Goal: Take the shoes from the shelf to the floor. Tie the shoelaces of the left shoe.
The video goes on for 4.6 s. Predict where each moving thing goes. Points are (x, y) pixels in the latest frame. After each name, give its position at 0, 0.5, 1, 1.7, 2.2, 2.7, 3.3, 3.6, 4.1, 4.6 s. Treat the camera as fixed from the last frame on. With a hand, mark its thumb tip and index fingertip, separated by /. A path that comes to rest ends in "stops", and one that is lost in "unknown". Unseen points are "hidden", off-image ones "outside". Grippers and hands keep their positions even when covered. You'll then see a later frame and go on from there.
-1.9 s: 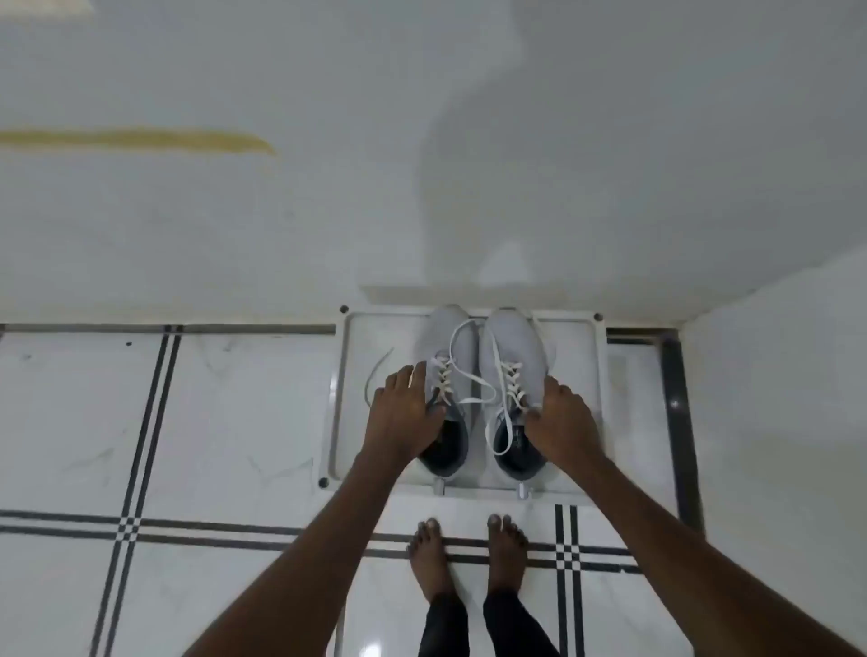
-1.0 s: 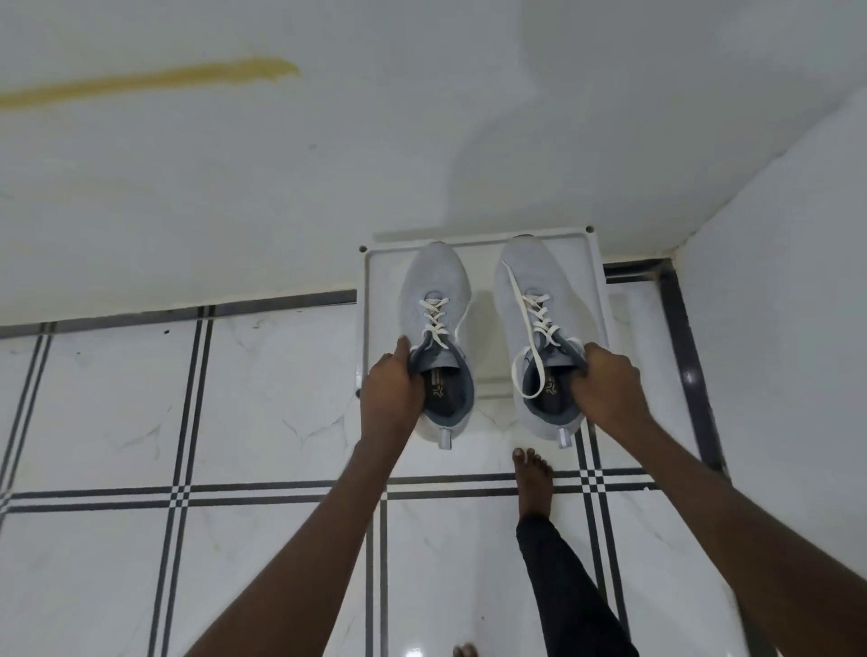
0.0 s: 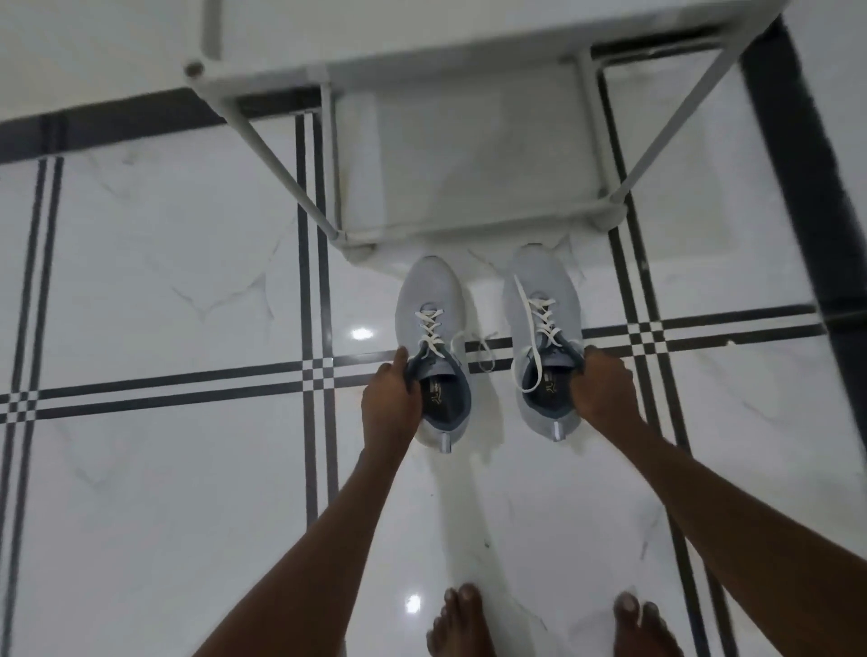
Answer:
grey sneaker with white laces: (433, 348) (434, 354) (433, 358) (420, 368) (421, 365) (415, 364) stops
left hand: (409, 373)/(405, 348) (426, 351)/(417, 356) (415, 363)/(411, 364) (383, 369)/(381, 376) (408, 376)/(401, 371) (376, 379)/(380, 378) (372, 326)/(378, 326) (406, 334)/(419, 329) (387, 326)/(388, 322) (370, 329)/(380, 330)
right hand: (585, 373)/(586, 374) (524, 355)/(542, 321) (459, 353)/(449, 350) (440, 352)/(456, 362) (440, 352)/(451, 360) (459, 355)/(462, 368) (437, 332)/(426, 331) (411, 283)/(400, 292) (417, 338)/(411, 335) (433, 299)/(428, 308)

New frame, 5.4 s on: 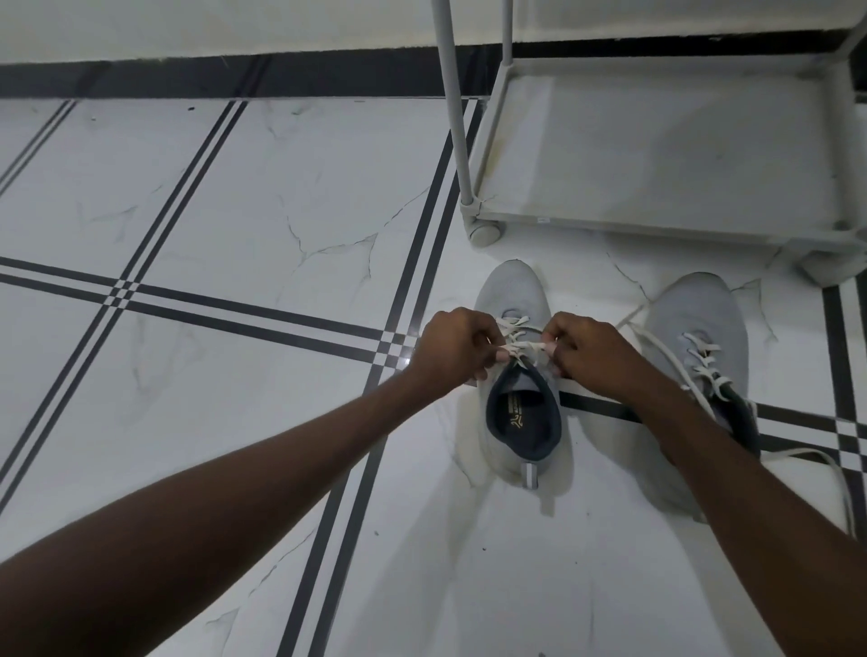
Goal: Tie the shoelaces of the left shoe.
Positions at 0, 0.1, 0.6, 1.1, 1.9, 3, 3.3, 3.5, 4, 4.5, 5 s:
left hand: (502, 352)/(495, 350) (494, 345)/(491, 348) (423, 367)/(438, 385) (439, 341)/(438, 357) (498, 320)/(513, 313) (499, 314)/(492, 322) (514, 330)/(523, 336) (527, 335)/(521, 337) (517, 323)/(514, 340) (515, 334)/(518, 332) (461, 363)/(460, 378)
right hand: (552, 349)/(546, 351) (540, 349)/(541, 354) (580, 367)/(575, 380) (576, 354)/(567, 367) (521, 334)/(508, 321) (532, 342)/(534, 337) (526, 332)/(537, 328) (517, 332)/(534, 326) (528, 344)/(530, 338) (530, 350)/(507, 340) (564, 357)/(566, 363)

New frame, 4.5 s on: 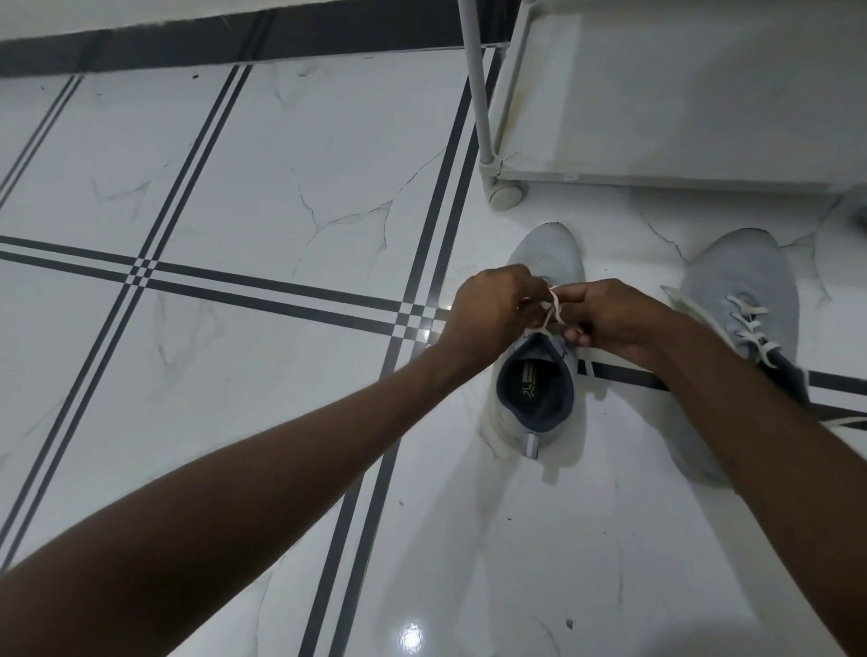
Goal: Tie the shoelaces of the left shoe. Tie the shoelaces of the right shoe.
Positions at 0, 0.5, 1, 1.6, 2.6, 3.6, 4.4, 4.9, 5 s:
grey sneaker with white laces: (539, 336) (540, 338) (540, 340) (542, 346) (540, 346) (615, 344) stops
grey sneaker with white laces: (746, 345) (746, 345) (746, 345) (746, 345) (746, 345) (798, 360) (784, 378) (813, 380) (796, 380)
left hand: (542, 302)/(545, 300) (485, 334)/(484, 349) (501, 347)/(495, 340) (454, 352)/(474, 363) (511, 354)/(486, 358) (682, 349)/(675, 335) (686, 351)/(655, 360) (721, 356)/(669, 379) (699, 347)/(668, 372)
right hand: (558, 318)/(533, 308) (594, 325)/(596, 331) (590, 333)/(595, 338) (606, 338)/(599, 341) (572, 349)/(560, 347) (799, 378)/(815, 387) (842, 393)/(843, 412) (855, 357)/(860, 411) (818, 373)/(803, 410)

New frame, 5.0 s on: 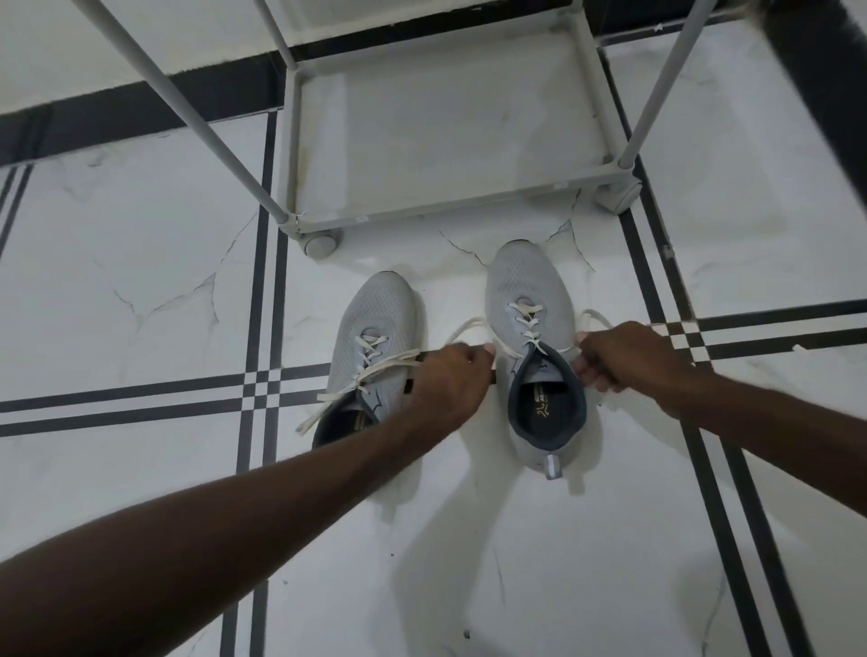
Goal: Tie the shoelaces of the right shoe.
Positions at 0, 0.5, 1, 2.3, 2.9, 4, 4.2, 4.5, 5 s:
grey sneaker with white laces: (536, 355) (538, 354) (546, 343) (534, 343) (534, 341) (511, 357) (514, 352) stops
left hand: (487, 342)/(479, 369) (508, 321)/(489, 348) (554, 299)/(574, 298) (520, 281)/(521, 283) (450, 322)/(436, 329) (443, 361)/(449, 371) (436, 368)/(445, 379) (431, 360)/(438, 372) (487, 298)/(494, 297)
right hand: (576, 336)/(575, 370) (593, 262)/(573, 271) (559, 218)/(544, 227) (538, 297)/(515, 305) (601, 273)/(628, 301) (609, 346)/(587, 345) (610, 340)/(586, 342) (587, 337)/(593, 347) (531, 315)/(517, 319)

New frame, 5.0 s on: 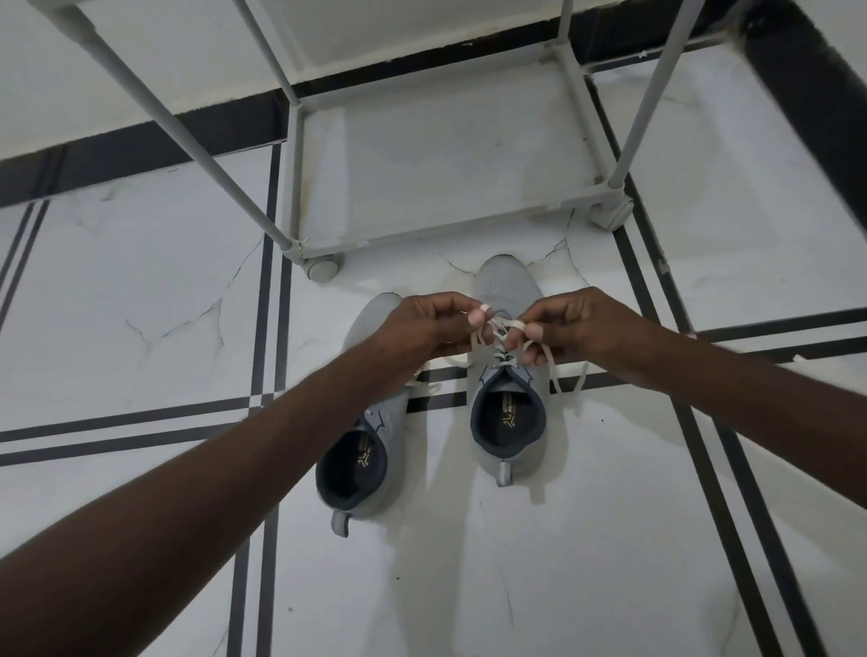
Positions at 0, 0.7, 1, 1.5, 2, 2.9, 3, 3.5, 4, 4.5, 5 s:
grey sneaker with white laces: (508, 366) (502, 366) (505, 367) (503, 366) (508, 365) (504, 364) (504, 364) (508, 372) (504, 368) (505, 377) (499, 382)
left hand: (483, 318)/(490, 317) (491, 333)/(497, 328) (503, 329)/(514, 338) (508, 340)/(497, 342) (508, 337)/(496, 335) (431, 383)/(430, 384) (424, 386)/(428, 391) (420, 398)/(420, 403) (477, 375)/(470, 366) (473, 388)/(462, 389) (398, 415)/(351, 335)
right hand: (527, 334)/(514, 338) (513, 334)/(491, 315) (509, 337)/(497, 315) (523, 347)/(518, 335) (522, 340)/(512, 338) (589, 358)/(570, 361) (588, 358)/(571, 362) (597, 349)/(571, 358) (535, 374)/(516, 359) (543, 372)/(532, 372) (504, 408)/(544, 421)

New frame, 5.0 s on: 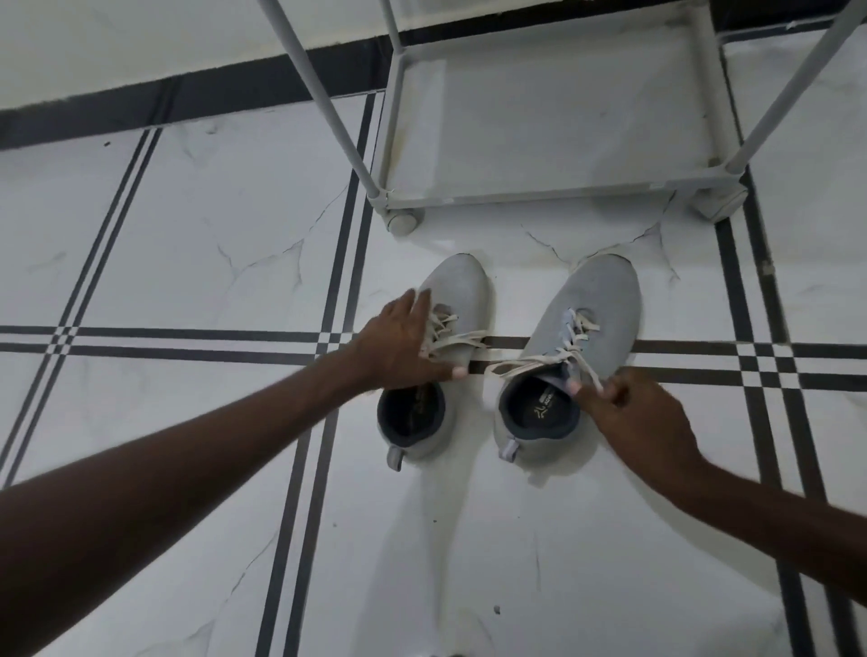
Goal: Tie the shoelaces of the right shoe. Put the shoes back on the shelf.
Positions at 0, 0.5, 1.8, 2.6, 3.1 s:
grey sneaker with white laces: (433, 356) (436, 357) hidden outside outside
grey sneaker with white laces: (570, 356) (569, 355) hidden outside outside
left hand: (464, 370)/(427, 288) (406, 377)/(398, 373) unknown
right hand: (572, 382)/(611, 403) (552, 414)/(588, 393) unknown

